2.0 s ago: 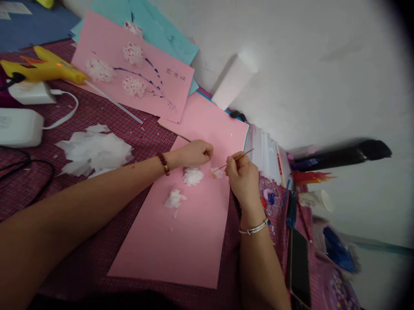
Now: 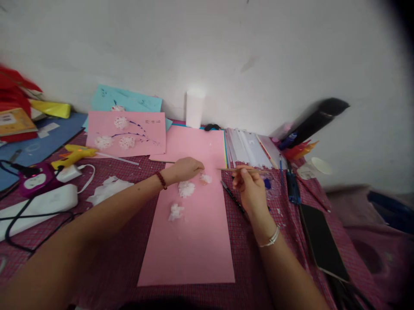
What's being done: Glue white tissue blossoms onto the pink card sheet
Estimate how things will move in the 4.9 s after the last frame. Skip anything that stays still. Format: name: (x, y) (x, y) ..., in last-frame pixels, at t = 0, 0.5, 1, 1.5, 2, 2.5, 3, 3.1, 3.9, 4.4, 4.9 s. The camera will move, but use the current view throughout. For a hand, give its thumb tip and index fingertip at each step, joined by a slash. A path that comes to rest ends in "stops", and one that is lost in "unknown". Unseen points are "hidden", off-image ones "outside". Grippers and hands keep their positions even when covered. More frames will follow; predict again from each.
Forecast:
wooden tweezers: (242, 171) (223, 175) (226, 172) (224, 175) (223, 175) (235, 171) (231, 174) (231, 175) (232, 175) (236, 175) (239, 177)
left hand: (199, 168)/(202, 170) (196, 177)/(202, 176) (201, 173)/(203, 176) (200, 171)/(202, 174) (191, 169)/(198, 167) (195, 158)/(194, 167) (196, 166)/(194, 168) (196, 166)/(194, 169) (187, 160)/(186, 161) (120, 168)/(111, 173) (121, 176)/(121, 180)
right hand: (243, 169)/(238, 168) (224, 175)/(219, 176) (229, 172)/(223, 174) (222, 177)/(216, 177) (220, 175)/(214, 180) (235, 168)/(231, 170) (231, 172)/(227, 174) (230, 171)/(226, 174) (235, 170)/(232, 173) (234, 173)/(232, 174) (235, 174)/(233, 175)

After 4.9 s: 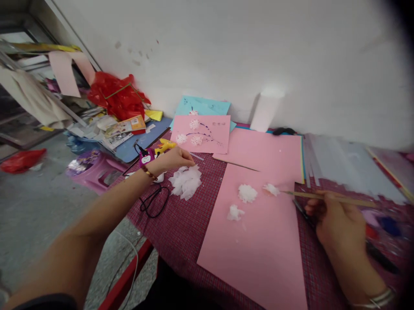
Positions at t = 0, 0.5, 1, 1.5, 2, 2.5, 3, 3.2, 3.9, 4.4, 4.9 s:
wooden tweezers: (330, 198) (325, 196) (337, 201) (314, 197) (323, 199) (324, 198) (328, 199) (324, 198) (310, 196) (314, 195) (320, 194)
small white tissue piece: hidden hidden (198, 164) (198, 164) (198, 164) (198, 164) (199, 165) (201, 164) (265, 182) (274, 190) (272, 183)
left hand: (194, 166)/(193, 169) (240, 178)/(233, 179) (279, 191)/(273, 194) (282, 189)/(274, 193) (265, 162)/(272, 157) (192, 167)/(193, 169) (196, 167)/(194, 167) (201, 166)/(197, 167) (264, 183)/(264, 188) (266, 189)/(268, 191) (267, 183)/(273, 181)
right hand: (324, 192)/(319, 193) (331, 193)/(324, 194) (341, 195)/(328, 197) (317, 192)/(307, 194) (325, 192)/(315, 195) (324, 192)/(316, 195) (325, 192)/(317, 194) (329, 194)/(320, 196) (313, 192)/(304, 194) (316, 190)/(308, 191) (328, 190)/(316, 191)

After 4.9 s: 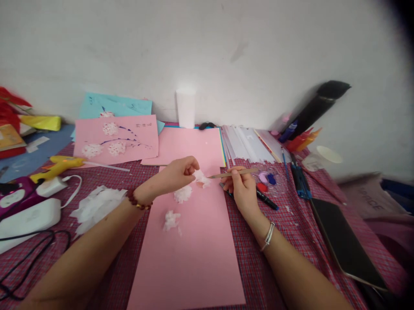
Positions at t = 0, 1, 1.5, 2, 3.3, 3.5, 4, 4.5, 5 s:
wooden tweezers: (231, 174) (226, 178) (217, 185) (232, 179) (223, 185) (218, 186) (221, 182) (219, 150) (204, 155)
small white tissue piece: hidden hidden hidden hidden (176, 172) (185, 173) (187, 177) hidden hidden
left hand: (194, 178)/(199, 174) (200, 178)/(205, 175) (181, 164)/(187, 159) (144, 150)/(151, 143) (175, 167)/(173, 169) (185, 170)/(183, 171) (184, 175)/(188, 177) (192, 180)/(195, 184) (196, 180)/(197, 184)
right hand: (234, 169)/(229, 172) (224, 176)/(219, 179) (214, 185)/(209, 185) (230, 175)/(228, 176) (220, 184)/(216, 184) (214, 187)/(209, 188) (219, 181)/(215, 181) (218, 147)/(216, 152) (200, 151)/(201, 158)

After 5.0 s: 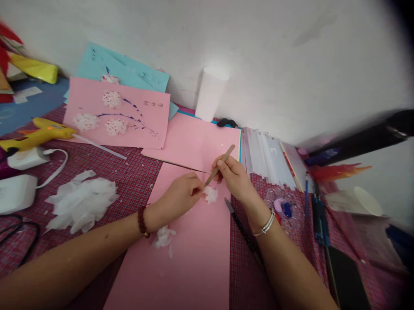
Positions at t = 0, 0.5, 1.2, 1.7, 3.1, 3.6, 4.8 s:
left hand: (201, 191)/(202, 196) (195, 176)/(198, 180) (196, 177)/(198, 179) (200, 186)/(201, 185) (196, 185)/(206, 192) (197, 185)/(207, 189) (88, 178)/(72, 184)
right hand: (217, 160)/(215, 167) (214, 161)/(213, 168) (218, 157)/(218, 162) (220, 157)/(218, 163) (216, 160)/(215, 166) (227, 156)/(225, 161) (224, 162)/(221, 164)

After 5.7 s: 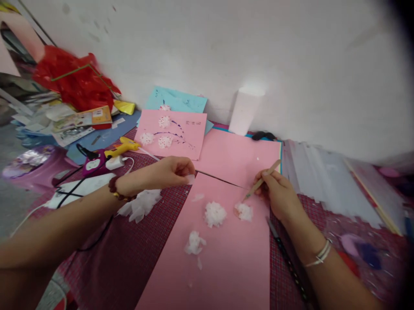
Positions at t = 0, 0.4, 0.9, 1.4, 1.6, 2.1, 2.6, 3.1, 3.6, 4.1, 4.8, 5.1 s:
wooden tweezers: (261, 181) (261, 182) (257, 181) (261, 180) (261, 179) (257, 177) (260, 175) (253, 178) (250, 179) (257, 175) (261, 176) (258, 179)
small white tissue piece: (190, 179) (203, 180) (220, 182) (237, 184) hidden hidden hidden hidden hidden hidden hidden hidden
left hand: (192, 182)/(192, 179) (211, 171)/(208, 176) (223, 193)/(225, 198) (232, 187)/(228, 195) (227, 197)/(225, 205) (235, 205)/(234, 212) (234, 200)/(229, 207) (235, 205)/(232, 211) (222, 189)/(231, 184) (223, 189)/(229, 189) (225, 188)/(230, 190) (229, 192)/(228, 200)
right hand: (261, 171)/(259, 178) (263, 170)/(260, 177) (258, 173)/(254, 179) (263, 170)/(259, 175) (263, 169)/(259, 175) (257, 167)/(253, 174) (263, 166)/(257, 173) (252, 169)/(248, 177) (247, 169)/(246, 178) (254, 167)/(251, 175) (260, 167)/(255, 175) (253, 172)/(250, 178)

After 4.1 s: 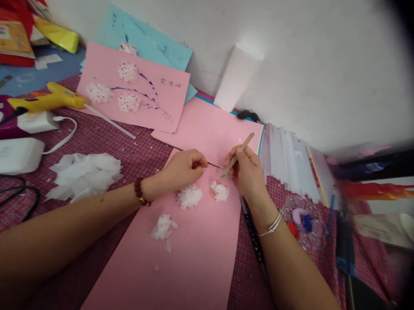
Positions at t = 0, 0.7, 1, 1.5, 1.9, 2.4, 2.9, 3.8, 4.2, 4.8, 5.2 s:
wooden tweezers: (237, 155) (241, 156) (238, 159) (243, 156) (244, 158) (242, 161) (278, 224) (247, 234) (237, 229) (236, 228) (247, 242)
small white tissue piece: hidden hidden hidden hidden hidden (138, 161) (105, 168) (205, 191) (219, 191) (219, 191) (208, 190)
left hand: (199, 168)/(206, 168) (201, 168)/(206, 169) (206, 173)/(204, 181) (105, 158)/(111, 159) (112, 168)/(116, 169) (150, 157)/(153, 155) (105, 172)/(109, 169) (200, 191)/(203, 190) (210, 187)/(213, 187) (211, 186)/(211, 187) (207, 187)/(207, 187)
right hand: (236, 146)/(231, 155) (242, 147)/(235, 155) (234, 152)/(230, 158) (246, 146)/(241, 155) (243, 149)/(240, 156) (254, 145)/(249, 152) (304, 210)/(292, 215) (246, 235)/(238, 222) (235, 226)/(225, 217) (233, 225)/(221, 216) (248, 239)/(236, 230)

